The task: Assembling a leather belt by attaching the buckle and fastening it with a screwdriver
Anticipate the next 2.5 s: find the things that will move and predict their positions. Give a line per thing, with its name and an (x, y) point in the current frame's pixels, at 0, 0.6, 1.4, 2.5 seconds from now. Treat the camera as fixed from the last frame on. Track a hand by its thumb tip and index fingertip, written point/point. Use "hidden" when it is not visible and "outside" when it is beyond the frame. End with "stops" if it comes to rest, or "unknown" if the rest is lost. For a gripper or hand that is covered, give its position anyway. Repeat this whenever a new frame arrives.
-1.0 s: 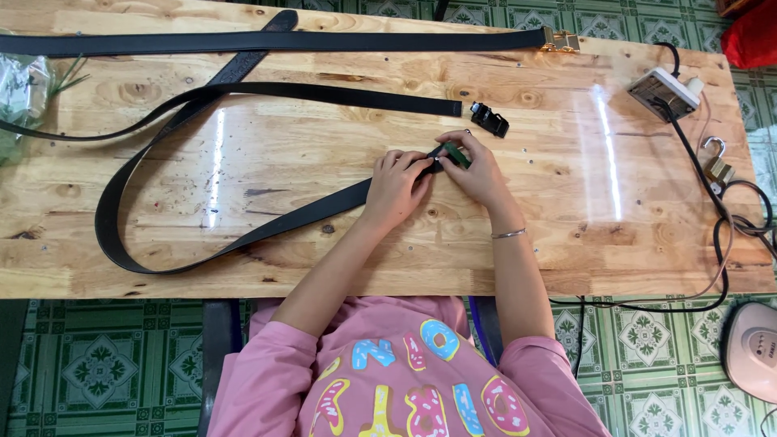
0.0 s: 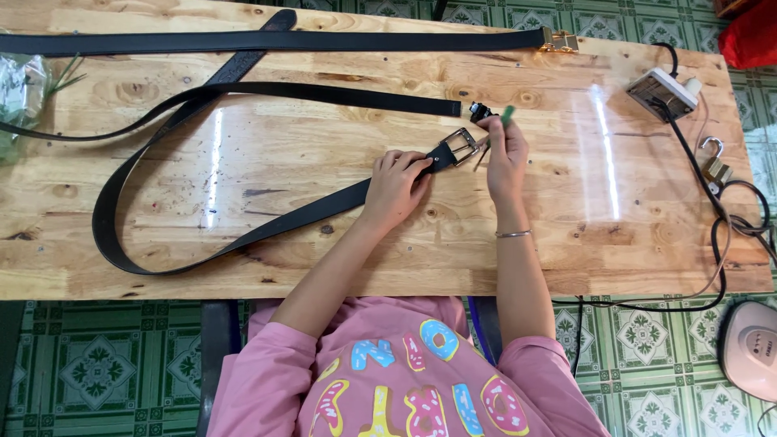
green-handled screwdriver: (497, 134) (472, 137) (464, 140) (464, 141)
right hand: (495, 122)/(476, 124) (460, 135)/(457, 137) (449, 139)/(469, 118) (466, 135)/(470, 114)

